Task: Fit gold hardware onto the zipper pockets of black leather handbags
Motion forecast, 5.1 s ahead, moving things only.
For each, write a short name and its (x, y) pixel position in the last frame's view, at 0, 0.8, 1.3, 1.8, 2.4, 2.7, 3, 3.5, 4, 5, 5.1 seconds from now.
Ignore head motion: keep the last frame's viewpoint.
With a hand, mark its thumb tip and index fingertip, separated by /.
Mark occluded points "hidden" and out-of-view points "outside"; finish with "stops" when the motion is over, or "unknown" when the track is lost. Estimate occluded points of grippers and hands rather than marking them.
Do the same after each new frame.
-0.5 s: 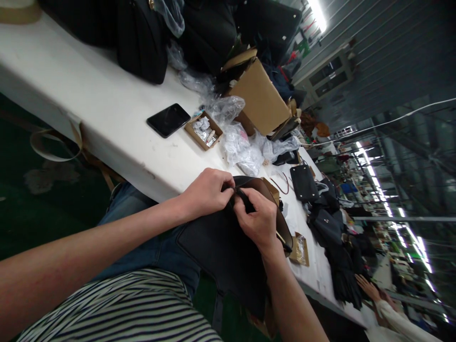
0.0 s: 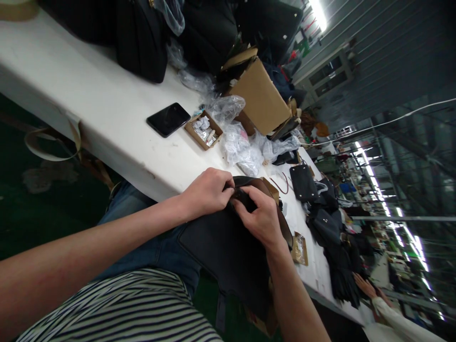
black leather handbag with open flap: (232, 245) (231, 244) (230, 244) (230, 244) (231, 244) (231, 244) (230, 245) (231, 244) (233, 236) (230, 234) (229, 234)
left hand: (229, 190)/(235, 192) (230, 189)/(235, 191) (230, 190)/(235, 192) (231, 190)/(236, 192) (231, 191)/(235, 194) (231, 191)/(235, 193) (231, 191)/(234, 192) (230, 190)/(248, 183) (230, 182)/(236, 187) (227, 181)/(228, 183) (227, 181)/(229, 183)
right hand: (235, 198)/(234, 195) (239, 196)/(237, 189) (240, 197)/(237, 187) (241, 199)/(238, 187) (241, 197)/(239, 186) (240, 197)/(241, 186) (240, 198)/(244, 187) (242, 195)/(241, 192) (243, 194)/(240, 197) (239, 194)/(233, 181) (237, 193)/(233, 182)

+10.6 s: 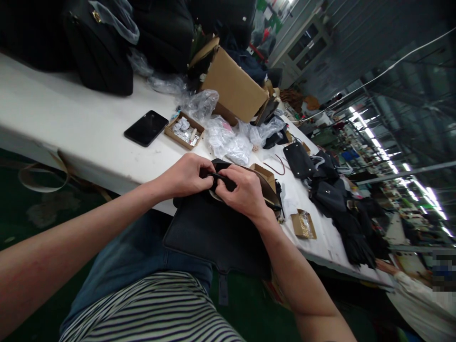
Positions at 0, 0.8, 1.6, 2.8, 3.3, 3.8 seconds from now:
left hand: (211, 180)/(216, 181) (211, 182)/(216, 182) (211, 182)/(216, 183) (213, 180)/(216, 181) (214, 181)/(216, 178) (222, 184)/(218, 182)
right hand: (219, 181)/(215, 178) (220, 181)/(215, 183) (219, 180)/(216, 183) (221, 182)/(215, 179) (223, 185)/(221, 184) (227, 185)/(222, 183)

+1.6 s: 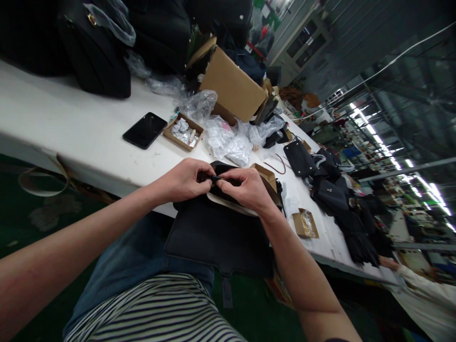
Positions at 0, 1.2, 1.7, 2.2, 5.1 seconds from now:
left hand: (211, 184)/(216, 185) (213, 182)/(215, 183) (214, 183)/(215, 179) (221, 185)/(218, 184) unknown
right hand: (219, 181)/(216, 184) (220, 184)/(214, 181) (223, 186)/(221, 185) (226, 187)/(222, 185) unknown

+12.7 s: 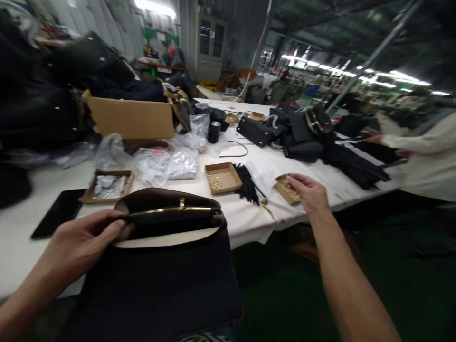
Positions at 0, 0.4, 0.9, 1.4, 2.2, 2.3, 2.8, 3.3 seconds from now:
black leather handbag with open flap: (162, 266) (157, 270) (141, 274) (136, 274) (133, 279) (132, 283) (136, 282) (136, 282)
left hand: (124, 220)/(124, 219) (125, 217)/(132, 218) (116, 223)/(128, 228) (118, 224)/(131, 225) (116, 227)/(118, 236) (115, 228)/(117, 238) (117, 230)/(122, 237) (117, 230)/(128, 233)
right hand: (285, 178)/(288, 177) (172, 209)/(167, 211) (124, 218)/(119, 226) (123, 222)/(121, 226) (124, 224)/(120, 230) (122, 225)/(119, 230) (119, 228)/(117, 234) (117, 229)/(117, 232)

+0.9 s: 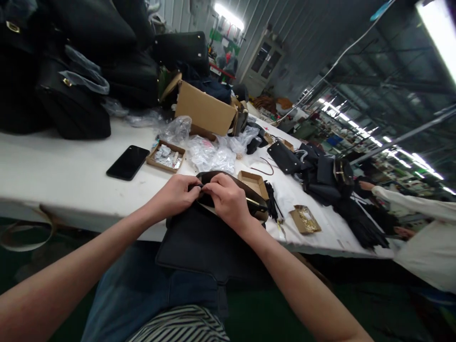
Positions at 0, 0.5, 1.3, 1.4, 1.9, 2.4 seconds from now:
left hand: (201, 187)/(202, 194) (198, 188)/(202, 193) (195, 189)/(195, 197) (195, 190)/(194, 198) (194, 192)/(196, 199) (194, 192)/(199, 197)
right hand: (210, 186)/(202, 190) (207, 188)/(203, 190) (204, 190)/(199, 193) (202, 190)/(199, 193) stops

